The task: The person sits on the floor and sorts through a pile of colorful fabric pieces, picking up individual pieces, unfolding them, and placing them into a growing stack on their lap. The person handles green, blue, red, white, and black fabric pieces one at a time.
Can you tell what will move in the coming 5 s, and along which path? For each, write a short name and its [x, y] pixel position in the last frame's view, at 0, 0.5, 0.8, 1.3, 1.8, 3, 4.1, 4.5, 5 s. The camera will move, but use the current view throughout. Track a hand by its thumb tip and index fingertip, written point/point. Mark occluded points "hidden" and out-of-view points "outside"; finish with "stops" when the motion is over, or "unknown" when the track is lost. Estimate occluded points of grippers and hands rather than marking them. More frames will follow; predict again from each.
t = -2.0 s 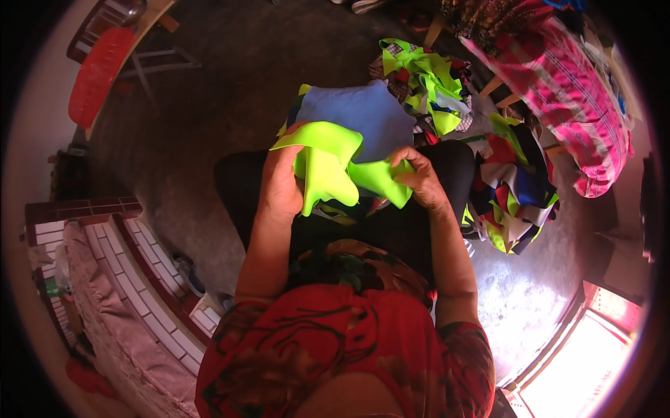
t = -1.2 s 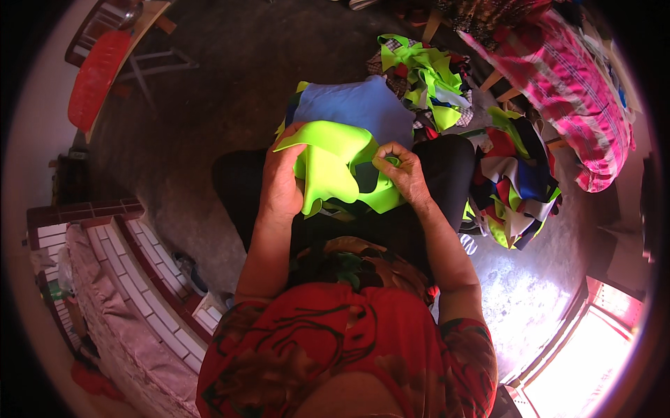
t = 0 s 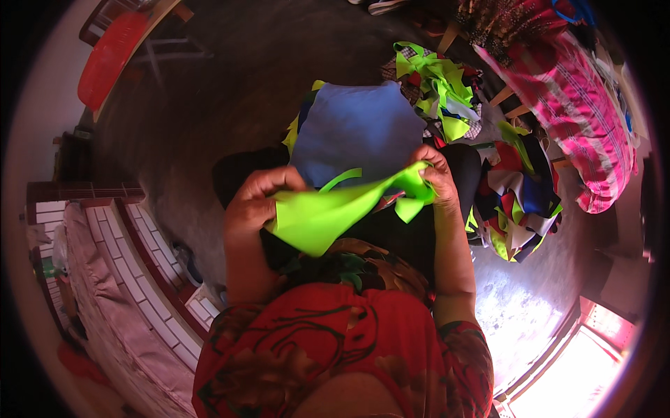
large neon green fabric piece: [327, 212] [330, 120] [329, 126] [335, 126] [335, 125] [334, 112] [329, 106] [329, 105] [334, 102]
small neon green fabric piece: [412, 198] [402, 165] [408, 164] [407, 158] [408, 158] [399, 129] [386, 118] [380, 121] [406, 135]
left hand: [278, 202]/[300, 200] [293, 102]/[283, 90] [303, 139]/[292, 131] [315, 127]/[301, 114] [316, 131]/[304, 133] [302, 120]/[293, 117] [320, 131]/[311, 116] [336, 142]/[327, 125] [335, 142]/[327, 123]
right hand: [418, 170]/[413, 162] [406, 130]/[404, 134] [406, 130]/[403, 136] [405, 131]/[404, 132] [409, 129]/[406, 133] [400, 92]/[394, 96] [387, 110]/[383, 95] [375, 115]/[373, 104] [398, 116]/[410, 102]

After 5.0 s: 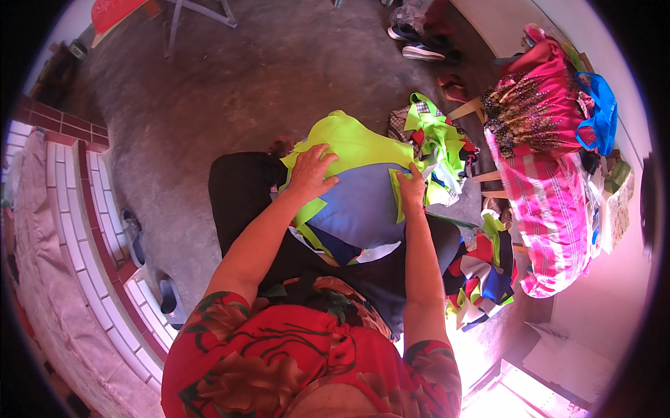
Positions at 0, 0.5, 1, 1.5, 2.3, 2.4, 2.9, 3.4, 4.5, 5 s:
small neon green fabric piece: [398, 192] [412, 227] [419, 225] [416, 225] [414, 227] [414, 227] [412, 227] [410, 228] [355, 229] [348, 226]
left hand: [335, 180]/[335, 159] [324, 163]/[323, 145] [299, 224]/[285, 210] [299, 220]/[289, 213] [284, 195]/[286, 183] [283, 189]/[285, 175] [280, 198]/[283, 197] [276, 206]/[277, 204] [336, 209]/[340, 194] [335, 201]/[341, 192]
right hand: [398, 173]/[413, 163] [434, 201]/[434, 193] [437, 197]/[437, 190] [432, 195]/[432, 189] [428, 195]/[428, 188] [427, 195]/[427, 189] [426, 194]/[426, 187] [423, 194]/[423, 187] [367, 210]/[370, 193] [333, 228]/[350, 191]

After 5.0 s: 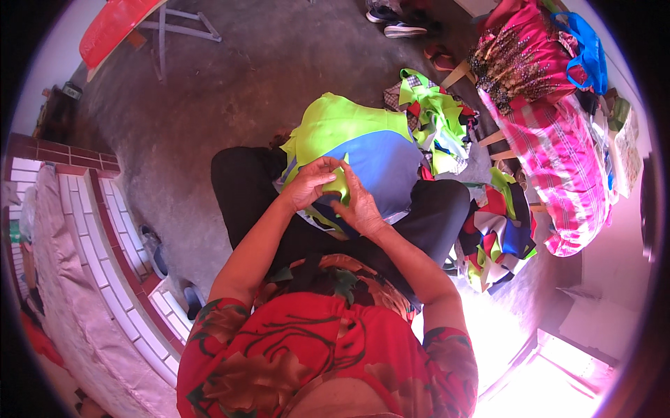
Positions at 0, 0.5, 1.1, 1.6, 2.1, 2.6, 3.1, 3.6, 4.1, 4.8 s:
small neon green fabric piece: [338, 182] [383, 146] [397, 153] [400, 150] [404, 151] [408, 149] [391, 139] stops
left hand: [334, 174]/[339, 165] [329, 166]/[334, 162] [334, 169]/[338, 166] [342, 172]/[345, 168] [344, 174]/[345, 170] [343, 175]/[344, 172] [343, 176]/[344, 171] [346, 175]/[349, 172] [469, 370]/[494, 367] [492, 350]/[519, 340]
right hand: [337, 201]/[346, 161] [393, 132]/[390, 124] [413, 150]/[417, 137] [411, 153]/[414, 143] [414, 157]/[430, 145] [375, 154]/[384, 137] [370, 148]/[379, 133] [399, 173]/[399, 161] [401, 180]/[399, 168] [403, 176]/[404, 156]

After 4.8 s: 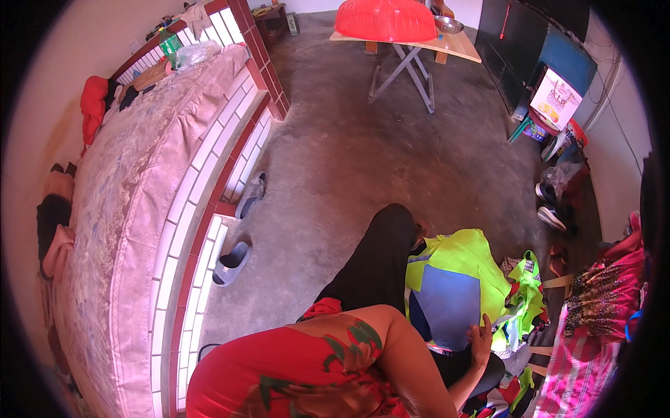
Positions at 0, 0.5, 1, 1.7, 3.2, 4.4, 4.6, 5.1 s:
left hand: outside outside outside outside outside [420, 233]/[427, 220] [397, 218]/[399, 206] [404, 221]/[406, 208]
right hand: [473, 326]/[484, 314] [472, 326]/[483, 314] [472, 326]/[483, 314] [472, 327]/[483, 314] [469, 327]/[479, 314] [485, 333]/[497, 324] [484, 372]/[497, 367] [487, 407]/[507, 405]

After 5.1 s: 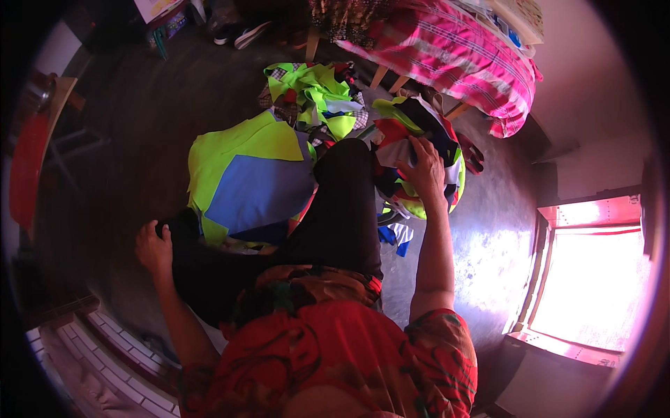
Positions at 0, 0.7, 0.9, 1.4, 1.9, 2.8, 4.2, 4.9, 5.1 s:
pale grey-white fabric piece: [395, 154] [395, 154] [400, 155] [468, 141] [513, 144] [315, 195] [262, 205] [186, 216] [194, 188]
red pointed fabric piece: [390, 131] [390, 131] [390, 131] [437, 131] [482, 137] [322, 227] [292, 242] [339, 184] [337, 183]
bunch of red, blue and green scraps: [425, 149] [422, 148] [421, 147] [477, 135] [477, 166] [327, 238] [290, 235] [338, 214] [342, 215]
left hand: [164, 228]/[154, 223] [164, 231]/[154, 226] [164, 231]/[153, 227] [163, 231]/[153, 226] [165, 230]/[154, 225] [296, 218]/[300, 189] [246, 199]/[253, 194] [165, 215]/[166, 207] [167, 199]/[165, 185]
right hand: [403, 162]/[413, 137] [417, 167]/[425, 146] [425, 162]/[424, 148] [485, 148]/[483, 139] [489, 145]/[513, 132] [318, 184]/[303, 180] [289, 232]/[272, 218] [326, 180]/[317, 161] [325, 181]/[325, 162]

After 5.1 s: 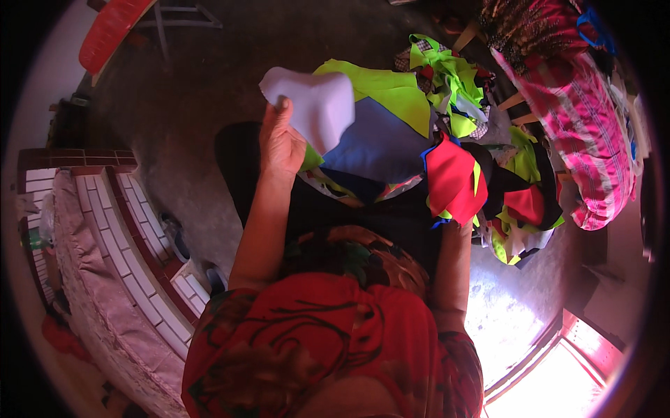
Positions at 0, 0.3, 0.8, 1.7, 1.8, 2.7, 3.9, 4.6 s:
pale grey-white fabric piece: [316, 104] [334, 137] [336, 137] [344, 117] stops
red pointed fabric piece: [455, 181] [452, 181] [446, 178] [426, 189] [425, 188] [358, 141] [374, 117] [375, 104]
bunch of red, blue and green scraps: [440, 211] [438, 212] [433, 206] [419, 220] [417, 219] [454, 185] [450, 188] [441, 181]
left hand: [284, 100]/[286, 86] [318, 137]/[313, 126] [324, 149]/[307, 136] [417, 187]/[412, 162] [412, 185]/[408, 161] [331, 131]/[342, 128] [341, 99]/[353, 90] [398, 137]/[396, 123]
right hand: [439, 170]/[450, 154] [438, 173]/[440, 155] [437, 168]/[445, 154] [429, 173]/[425, 155] [428, 173]/[425, 157] [449, 168]/[458, 155] [446, 174]/[453, 161] [454, 169]/[448, 158]

